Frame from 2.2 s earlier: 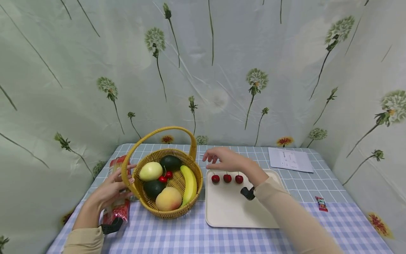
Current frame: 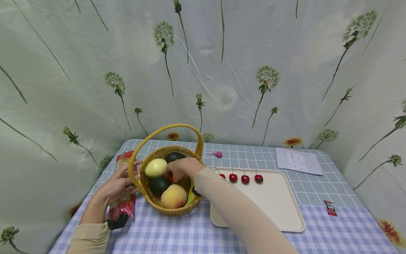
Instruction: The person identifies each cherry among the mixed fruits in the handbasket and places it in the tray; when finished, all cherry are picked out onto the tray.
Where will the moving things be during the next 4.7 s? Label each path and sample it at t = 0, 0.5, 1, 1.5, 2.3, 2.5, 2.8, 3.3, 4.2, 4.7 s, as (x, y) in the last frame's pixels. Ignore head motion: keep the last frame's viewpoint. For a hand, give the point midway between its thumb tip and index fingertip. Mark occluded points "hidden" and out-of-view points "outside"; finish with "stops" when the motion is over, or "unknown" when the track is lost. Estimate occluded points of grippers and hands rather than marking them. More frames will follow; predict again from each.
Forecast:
red cherry: (170, 178) (174, 175) (183, 172) (201, 167) (238, 166) (247, 167) (260, 171) (270, 178) stops
right hand: (168, 183) (171, 185) (178, 175) (197, 171) (234, 169) (243, 170) (256, 174) (266, 181) (265, 181) (265, 177)

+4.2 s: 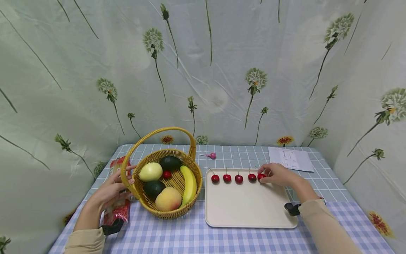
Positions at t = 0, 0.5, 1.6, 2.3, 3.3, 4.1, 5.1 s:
right hand: (258, 180) (257, 176) (195, 169) (168, 172) (163, 177) (165, 185) (170, 179)

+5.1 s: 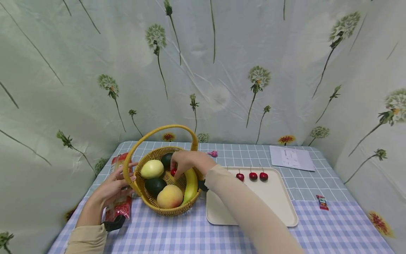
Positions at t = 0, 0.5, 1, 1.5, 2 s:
red cherry: (174, 172) (185, 164) (214, 161) (251, 162) (276, 171)
right hand: (171, 177) (182, 168) (211, 165) (248, 165) (274, 175)

